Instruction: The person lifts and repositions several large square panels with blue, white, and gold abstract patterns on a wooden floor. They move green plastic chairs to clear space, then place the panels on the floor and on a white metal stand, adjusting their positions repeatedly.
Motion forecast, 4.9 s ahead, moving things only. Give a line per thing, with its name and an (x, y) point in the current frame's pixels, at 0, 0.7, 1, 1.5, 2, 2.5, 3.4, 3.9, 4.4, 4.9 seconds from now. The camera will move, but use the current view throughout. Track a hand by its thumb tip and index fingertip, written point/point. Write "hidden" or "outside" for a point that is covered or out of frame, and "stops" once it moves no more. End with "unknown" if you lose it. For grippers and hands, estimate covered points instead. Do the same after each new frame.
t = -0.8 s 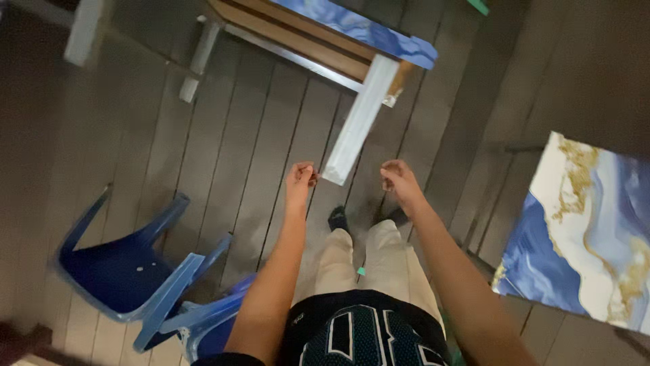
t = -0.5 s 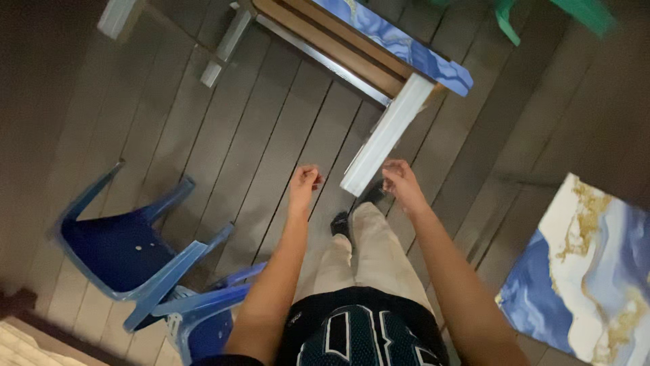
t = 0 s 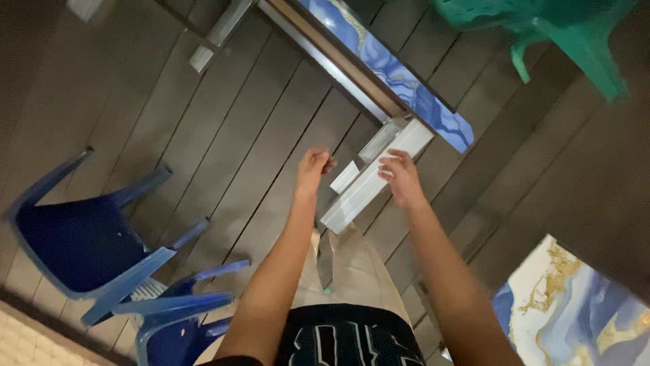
blue, white and gold marbled table with white legs: (330, 36) (324, 55) (319, 52) (307, 62) (292, 88) (271, 118) (253, 111) (257, 119) (262, 119) (297, 130)
left hand: (326, 153)/(328, 151) (341, 60)/(333, 60) (333, 57)/(324, 49) (317, 80)/(305, 75) (279, 133)/(276, 119) (233, 177)/(232, 161) (203, 159)/(206, 151) (191, 158)/(194, 145) (188, 149)/(187, 135) (224, 117)/(223, 111)
right hand: (386, 160)/(388, 151) (398, 116)/(391, 111) (391, 118)/(387, 116) (382, 128)/(380, 120) (348, 184)/(354, 175) (303, 226)/(308, 213) (332, 242)/(326, 222) (326, 273)/(320, 251) (331, 244)/(327, 224) (358, 228)/(361, 212)

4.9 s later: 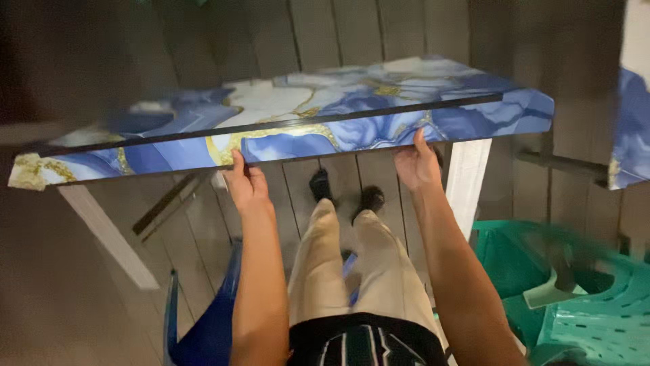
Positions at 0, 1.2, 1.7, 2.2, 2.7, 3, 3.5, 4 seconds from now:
blue, white and gold marbled table with white legs: (295, 112) outside outside outside outside outside outside outside
left hand: (232, 150)/(229, 149) outside outside outside outside outside (369, 15)/(357, 6) (353, 69)/(356, 71)
right hand: (422, 130)/(410, 116) outside outside outside outside outside outside (551, 19)/outside

